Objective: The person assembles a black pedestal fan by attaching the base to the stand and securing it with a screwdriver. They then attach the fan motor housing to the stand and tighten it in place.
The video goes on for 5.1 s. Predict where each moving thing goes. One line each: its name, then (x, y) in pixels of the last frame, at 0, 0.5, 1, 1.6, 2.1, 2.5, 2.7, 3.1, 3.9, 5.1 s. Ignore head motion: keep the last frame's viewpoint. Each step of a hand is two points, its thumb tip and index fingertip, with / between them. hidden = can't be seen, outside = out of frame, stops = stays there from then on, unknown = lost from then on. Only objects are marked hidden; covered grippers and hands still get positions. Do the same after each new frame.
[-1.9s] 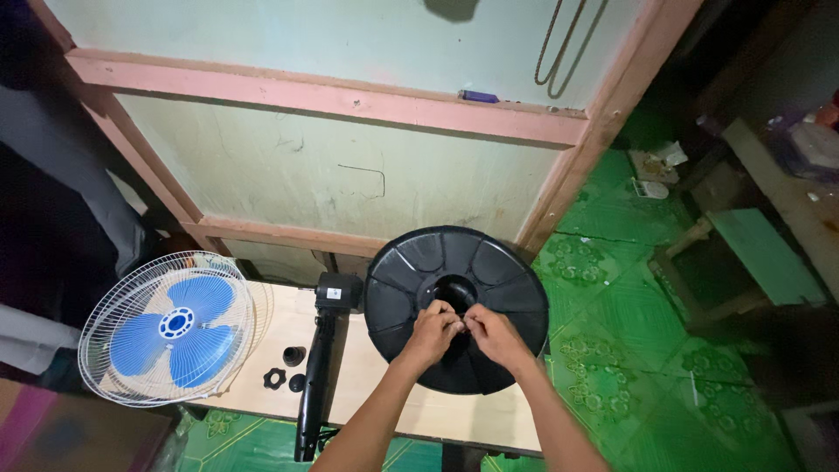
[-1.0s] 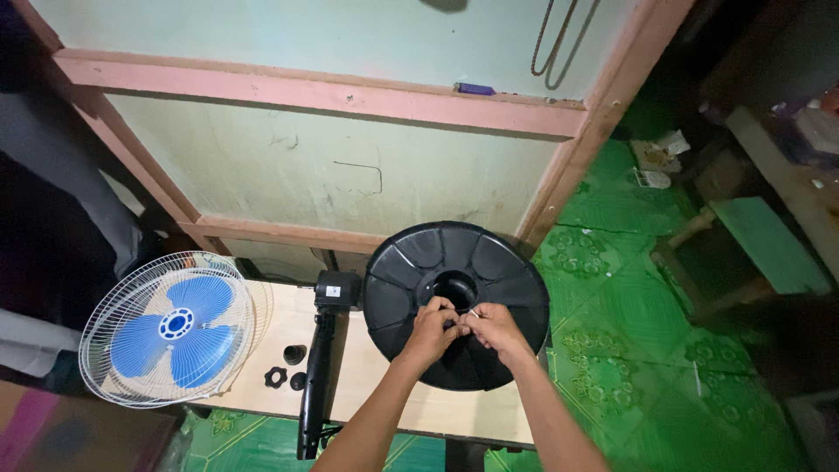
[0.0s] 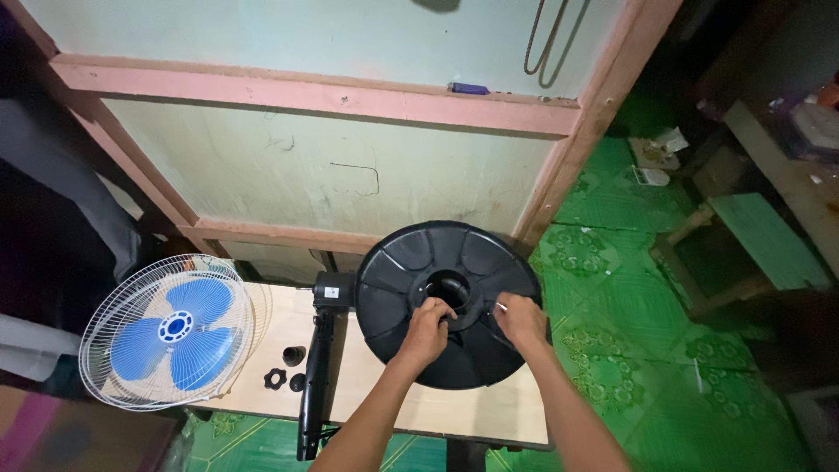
small red-handled screwdriver: (503, 308) (501, 306) (482, 303) (479, 301) (479, 300) (479, 299) (480, 301) (481, 299) (474, 306) (475, 321)
left hand: (444, 325)/(452, 318) (439, 325)/(456, 319) (443, 323)/(452, 311) (445, 321)/(456, 306) (425, 309)/(438, 297) (432, 313)/(440, 310) (434, 313)/(441, 311) (435, 312)/(441, 311) (435, 315)/(447, 305) (439, 317)/(453, 304)
right hand: (497, 309)/(500, 305) (493, 304)/(498, 302) (466, 299)/(477, 298) (466, 297)/(475, 298) (465, 297)/(475, 296) (467, 299)/(475, 296) (468, 300)/(478, 298) (473, 305)/(479, 295) (471, 317)/(472, 306) (474, 329)/(470, 317)

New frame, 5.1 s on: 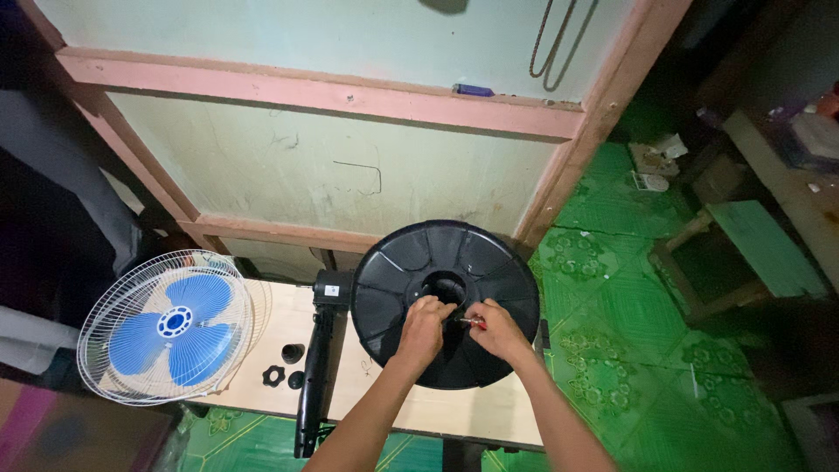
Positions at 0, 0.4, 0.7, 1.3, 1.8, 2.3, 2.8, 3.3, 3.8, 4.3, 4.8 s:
small red-handled screwdriver: (475, 321) (473, 321) (469, 318) (463, 311) stops
left hand: (439, 317)/(453, 305) (438, 318)/(454, 305) (439, 318)/(454, 306) (441, 320)/(454, 306) (444, 319)/(454, 306) (459, 325)/(451, 307) (456, 321)/(454, 306) (455, 320)/(457, 307) (450, 314)/(457, 303) (456, 322)/(459, 302) (461, 317)/(461, 307)
right hand: (473, 329)/(470, 317) (476, 326)/(469, 317) (475, 323)/(467, 317) (468, 311)/(466, 306) (460, 315)/(461, 300) (462, 316)/(459, 302) (451, 320)/(459, 295) (448, 307)/(467, 299) (453, 309)/(465, 302) (459, 310)/(463, 302) (472, 315)/(461, 304)

